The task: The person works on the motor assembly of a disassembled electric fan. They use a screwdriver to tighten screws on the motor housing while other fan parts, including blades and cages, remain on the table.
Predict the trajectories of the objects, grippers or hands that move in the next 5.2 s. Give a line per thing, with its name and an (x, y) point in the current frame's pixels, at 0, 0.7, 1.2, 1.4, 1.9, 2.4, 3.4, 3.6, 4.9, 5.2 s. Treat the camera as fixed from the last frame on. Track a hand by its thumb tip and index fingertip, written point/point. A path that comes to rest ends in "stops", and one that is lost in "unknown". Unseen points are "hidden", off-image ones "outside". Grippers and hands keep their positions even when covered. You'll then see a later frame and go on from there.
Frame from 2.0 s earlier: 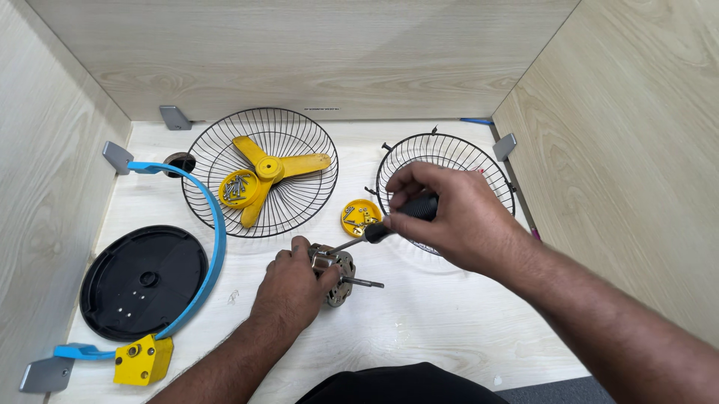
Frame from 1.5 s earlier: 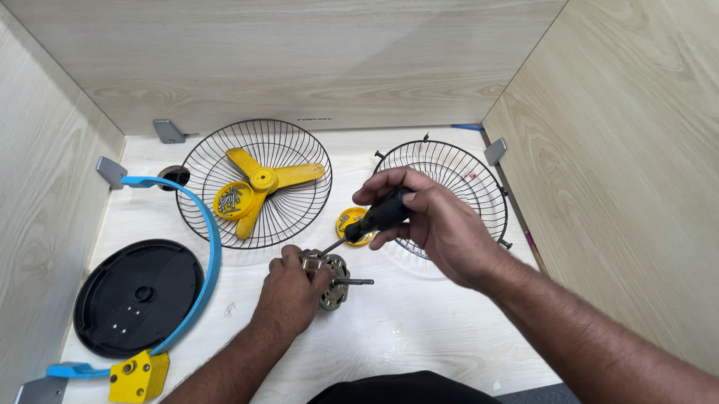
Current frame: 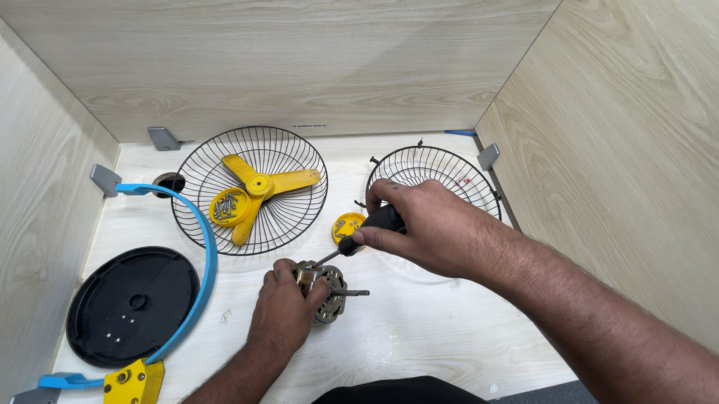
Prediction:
black-handled screwdriver: (352, 244) (353, 245) (348, 244) (341, 247) (339, 243) (341, 247) (309, 361) (309, 361) (316, 319) (339, 280)
metal fan motor: (321, 292) (319, 291) (316, 291) (318, 292) (320, 295) (320, 294) (300, 292) (284, 287) (254, 287) (268, 283)
left hand: (325, 284)/(289, 273) (322, 283)/(283, 271) (316, 281)/(280, 273) (321, 284)/(285, 274) (325, 287)/(290, 272) (325, 285)/(289, 273) (303, 281)/(268, 275) (282, 279)/(248, 275) (248, 277)/(218, 280) (265, 276)/(235, 271)
right hand: (371, 237)/(384, 215) (383, 248)/(384, 210) (376, 242)/(372, 207) (351, 246)/(343, 222) (345, 226)/(353, 212) (367, 229)/(347, 226) (351, 375)/(343, 344) (336, 391)/(312, 369) (312, 345)/(304, 319) (353, 298)/(343, 270)

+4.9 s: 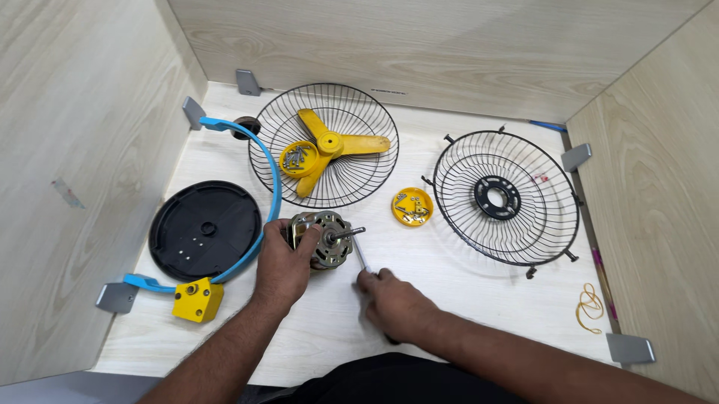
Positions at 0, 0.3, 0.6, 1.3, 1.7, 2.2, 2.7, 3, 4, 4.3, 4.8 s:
black-handled screwdriver: (372, 282) (406, 249) (420, 243) (419, 245) (418, 242) (416, 237) (410, 242) (411, 246) (428, 265) stops
metal fan motor: (320, 239) (334, 238) (345, 241) (347, 247) (346, 247) (346, 247) (344, 248) (344, 248) (346, 264) (347, 263) (352, 263)
left hand: (318, 228)/(287, 226) (334, 230)/(304, 220) (350, 236)/(316, 221) (353, 243)/(318, 222) (353, 243)/(318, 223) (352, 244)/(318, 225) (351, 244)/(317, 225) (353, 247)/(318, 224) (335, 234)/(333, 234) (335, 240)/(332, 235) (374, 285)/(340, 236)
right hand: (364, 305)/(359, 279) (417, 270)/(411, 240) (429, 261)/(423, 236) (431, 265)/(424, 240) (436, 247)/(437, 240) (439, 237)/(444, 235) (433, 256)/(439, 251) (438, 273)/(449, 257) (449, 286)/(453, 270) (452, 281)/(451, 269) (458, 293)/(455, 266)

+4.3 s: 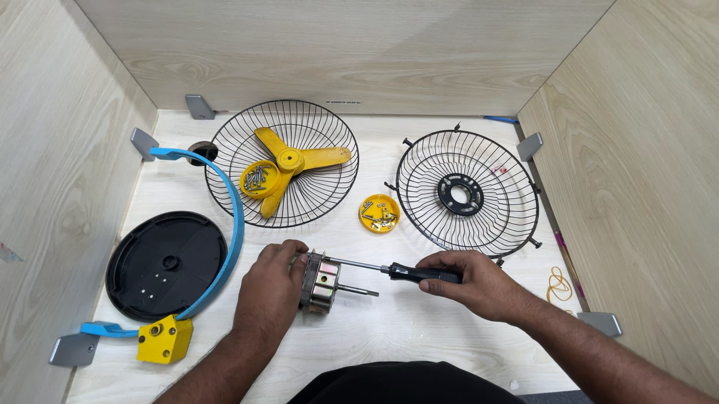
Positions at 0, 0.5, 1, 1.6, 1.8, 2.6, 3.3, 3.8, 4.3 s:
black-handled screwdriver: (398, 270) (400, 272) (396, 260) (386, 241) (378, 234) (372, 224) (376, 217) (376, 214) (380, 210)
metal fan motor: (318, 282) (322, 281) (325, 278) (332, 279) (333, 278) (333, 273) (335, 272) (334, 265) (335, 263)
left hand: (303, 260)/(300, 255) (347, 300)/(308, 255) (340, 288)/(304, 251) (350, 279)/(315, 252) (347, 275)/(314, 252) (343, 274)/(308, 250) (346, 272)/(314, 251) (347, 266)/(314, 246) (347, 263)/(316, 246)
right hand: (422, 286)/(421, 274) (429, 297)/(424, 271) (425, 277)/(419, 251) (399, 244)/(402, 210) (412, 234)/(410, 207) (416, 188)/(391, 168) (436, 171)/(413, 176) (426, 177)/(411, 182) (431, 173)/(415, 170)

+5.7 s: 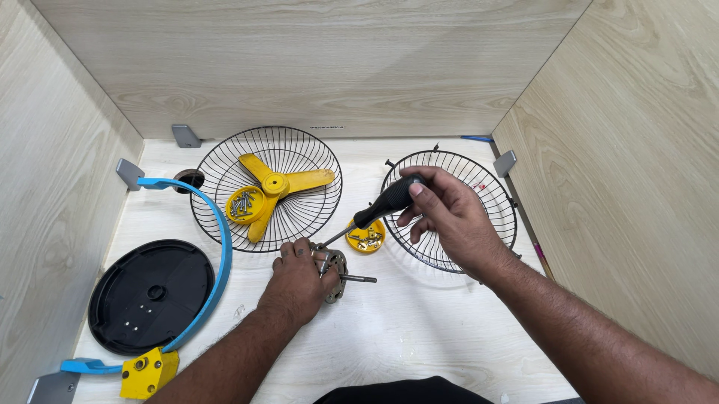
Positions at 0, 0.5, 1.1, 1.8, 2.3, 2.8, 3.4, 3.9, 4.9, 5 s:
black-handled screwdriver: (364, 218) (365, 219) (366, 230) (371, 206) (374, 209) (398, 197) (398, 203) (397, 200) (391, 201) (390, 201)
metal fan motor: (322, 274) (323, 278) (322, 278) (327, 245) (328, 246) (335, 243) (340, 239) (336, 236) stops
left hand: (334, 272)/(305, 254) (336, 277)/(311, 267) (335, 275)/(307, 264) (327, 240)/(294, 224) (328, 240)/(296, 224) (335, 235)/(304, 219) (339, 232)/(306, 214) stops
right hand: (417, 184)/(402, 176) (426, 186)/(404, 167) (403, 218)/(404, 194) (423, 202)/(432, 176) (423, 204)/(432, 178) (463, 181)/(474, 156) (462, 193)/(473, 168) (462, 191)/(474, 165) (451, 194)/(463, 168) (448, 194)/(460, 168)

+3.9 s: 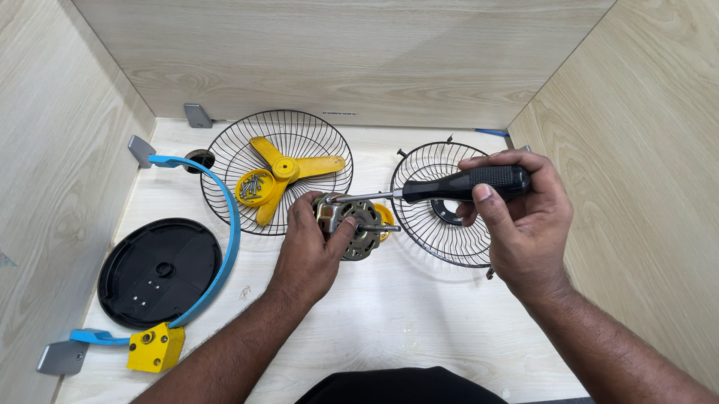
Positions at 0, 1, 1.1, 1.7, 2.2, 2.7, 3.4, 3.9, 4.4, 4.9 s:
black-handled screwdriver: (413, 192) (407, 192) (406, 192) (401, 195) (396, 199) (394, 203) (393, 207) (390, 245) (390, 254) (391, 246)
metal fan motor: (347, 227) (346, 225) (345, 224) (342, 225) (338, 225) (336, 224) (334, 229) (340, 290) stops
left hand: (348, 219)/(314, 199) (347, 219)/(313, 198) (347, 220)/(314, 198) (345, 222)/(309, 197) (342, 220)/(304, 200) (340, 219)/(303, 202) (340, 225)/(301, 204) (352, 284)/(311, 266) (348, 306)/(328, 294) (348, 302)/(334, 290)
right hand: (482, 185)/(495, 159) (469, 188)/(483, 162) (467, 188)/(481, 162) (460, 193)/(475, 163) (448, 204)/(466, 177) (449, 215)/(465, 185) (446, 218)/(456, 188) (428, 237)/(428, 216) (427, 244)/(420, 227) (429, 224)/(423, 209)

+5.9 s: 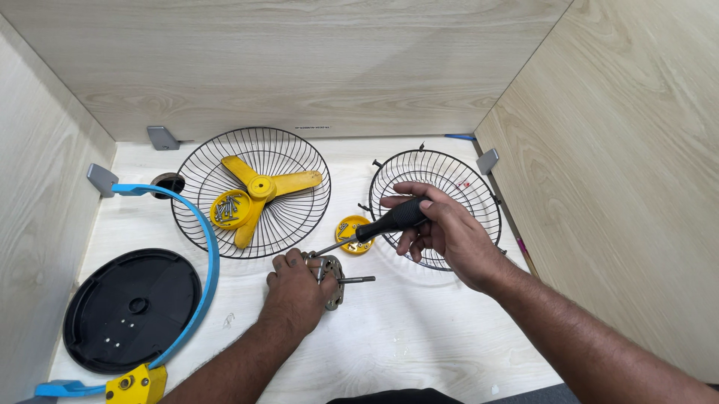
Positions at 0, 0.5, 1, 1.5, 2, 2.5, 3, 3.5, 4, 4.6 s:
right hand: (429, 199)/(398, 189) (427, 200)/(394, 195) (414, 198)/(393, 192) (399, 220)/(399, 201) (397, 220)/(403, 203) (399, 217)/(405, 218) (406, 220)/(390, 201) (405, 214)/(397, 201) (406, 201)/(406, 211) (413, 210)/(409, 211)

